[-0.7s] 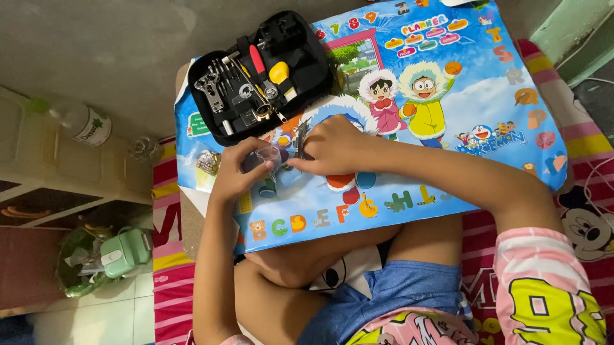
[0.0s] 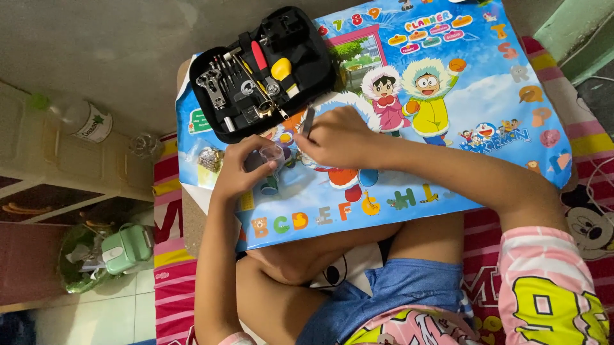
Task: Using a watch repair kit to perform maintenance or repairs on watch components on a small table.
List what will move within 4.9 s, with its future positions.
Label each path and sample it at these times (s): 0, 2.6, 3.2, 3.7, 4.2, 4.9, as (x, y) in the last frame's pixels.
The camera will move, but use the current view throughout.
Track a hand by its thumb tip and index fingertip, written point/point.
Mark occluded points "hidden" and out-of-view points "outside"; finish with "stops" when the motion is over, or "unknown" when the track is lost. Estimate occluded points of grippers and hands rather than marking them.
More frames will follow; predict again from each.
metal tweezers: (306, 127) hidden hidden (329, 153) (338, 134) (331, 115)
left hand: (279, 166)/(280, 150) (281, 162)/(274, 142) stops

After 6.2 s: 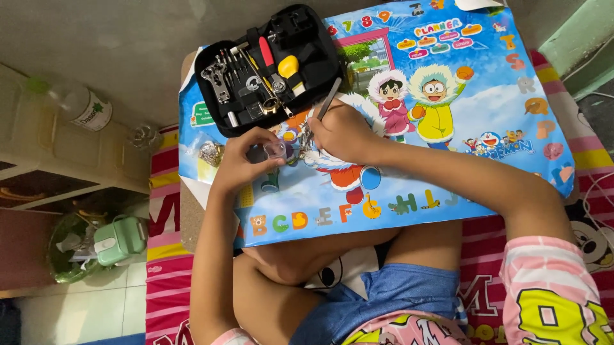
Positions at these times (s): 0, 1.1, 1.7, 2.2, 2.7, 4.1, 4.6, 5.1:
metal tweezers: (323, 109) (313, 119) (324, 118) (321, 123) (326, 125) (314, 177) (311, 181) (311, 187)
left hand: (287, 162)/(279, 142) (288, 163)/(280, 144) (285, 162)/(278, 144) (286, 162)/(277, 146) (288, 162)/(286, 139) (276, 155)/(266, 127) stops
right hand: (310, 121)/(322, 144) (283, 126)/(290, 145) (297, 125)/(311, 148) (296, 133)/(310, 151) (297, 134)/(313, 155) (301, 191)/(320, 184) (302, 195)/(320, 188) (300, 196)/(321, 193)

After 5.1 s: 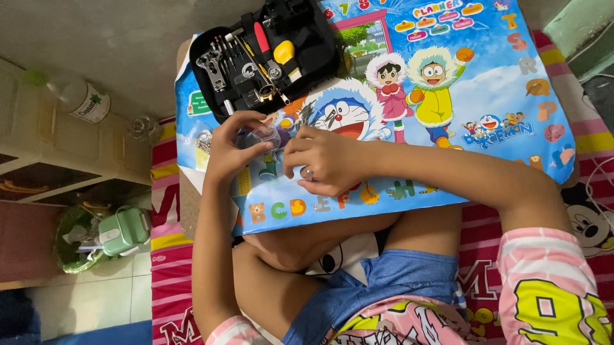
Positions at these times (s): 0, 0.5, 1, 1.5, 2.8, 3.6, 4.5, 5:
small clear plastic container: (266, 136) (274, 142) (275, 141) (272, 141) (277, 141) stops
metal tweezers: (309, 172) (329, 117) (328, 117) (315, 167) (334, 129) (336, 172) (337, 171) (339, 141)
left hand: (275, 144)/(264, 115) (285, 153)/(277, 124) (283, 153)/(276, 124) (283, 152)/(275, 122) (285, 154)/(280, 126) (286, 153)/(279, 126) (284, 153)/(277, 125) (289, 157)/(283, 128)
right hand: (298, 182)/(319, 178) (301, 124)/(313, 137) (296, 128)/(317, 141) (305, 185)/(324, 175) (325, 147)/(331, 149) (330, 185)/(350, 177) (331, 185)/(349, 175) (321, 165)/(336, 168)

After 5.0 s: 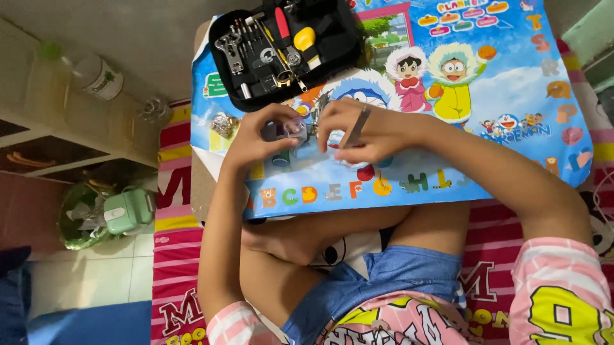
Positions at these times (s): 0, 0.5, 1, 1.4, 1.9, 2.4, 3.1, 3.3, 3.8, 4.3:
metal tweezers: (356, 129) (346, 104) (361, 92) (370, 81) (367, 83) stops
right hand: (337, 152)/(351, 157) (314, 118)/(311, 116) (324, 100)/(342, 119) (340, 80)/(340, 85) (337, 79)/(329, 87) (337, 80)/(329, 92) (336, 80)/(337, 95) stops

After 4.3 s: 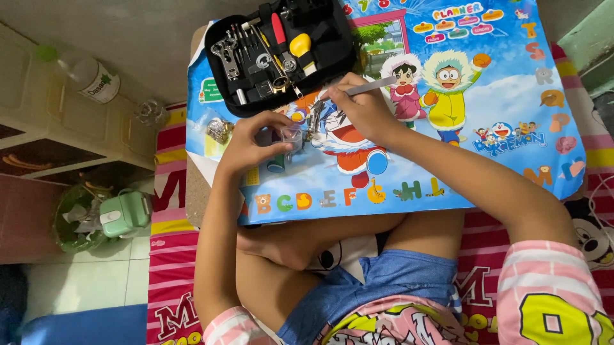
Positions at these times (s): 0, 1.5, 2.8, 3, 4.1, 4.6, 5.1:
metal tweezers: (359, 89) (344, 102) (345, 87) (345, 86) (342, 75) (344, 74) (330, 94)
left hand: (296, 149)/(293, 125) (296, 148)/(294, 124) (294, 146)/(292, 124) (293, 145)/(291, 124) (286, 137)/(283, 117) (290, 140)/(286, 120) (293, 144)/(289, 119)
right hand: (327, 88)/(327, 101) (323, 105)/(317, 100) (329, 108)/(325, 103) (328, 104)/(321, 99) (321, 94)/(323, 95) (315, 91)/(316, 91) (301, 112)/(301, 114)

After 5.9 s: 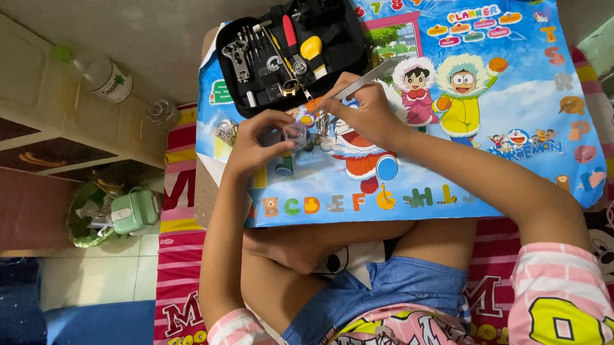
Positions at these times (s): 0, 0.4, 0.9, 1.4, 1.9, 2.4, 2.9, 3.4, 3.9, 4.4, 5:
small clear plastic container: (294, 134) (279, 122) (286, 128) (289, 132) (293, 131) (288, 138) (296, 141) (293, 140) stops
metal tweezers: (355, 86) (357, 87) (351, 99) (347, 108) (331, 103) (321, 120) (321, 118) (325, 117) (311, 140) (316, 127) (314, 133)
left hand: (297, 145)/(293, 120) (280, 129)/(273, 103) (293, 135)/(284, 108) (298, 146)/(291, 117) (299, 146)/(300, 109) (301, 158)/(301, 119) (302, 158)/(299, 128) (301, 153)/(296, 129) (302, 147)/(296, 129) (305, 154)/(301, 131) (303, 152)/(298, 132)
right hand: (319, 102)/(322, 107) (322, 105)/(325, 109) (321, 115)/(326, 120) (317, 121)/(314, 117) (302, 122)/(303, 119) (298, 136)/(293, 131) (299, 133)/(294, 127) (299, 133)/(298, 129) (290, 142)/(294, 136) (293, 135)/(298, 131) (292, 142)/(295, 134)

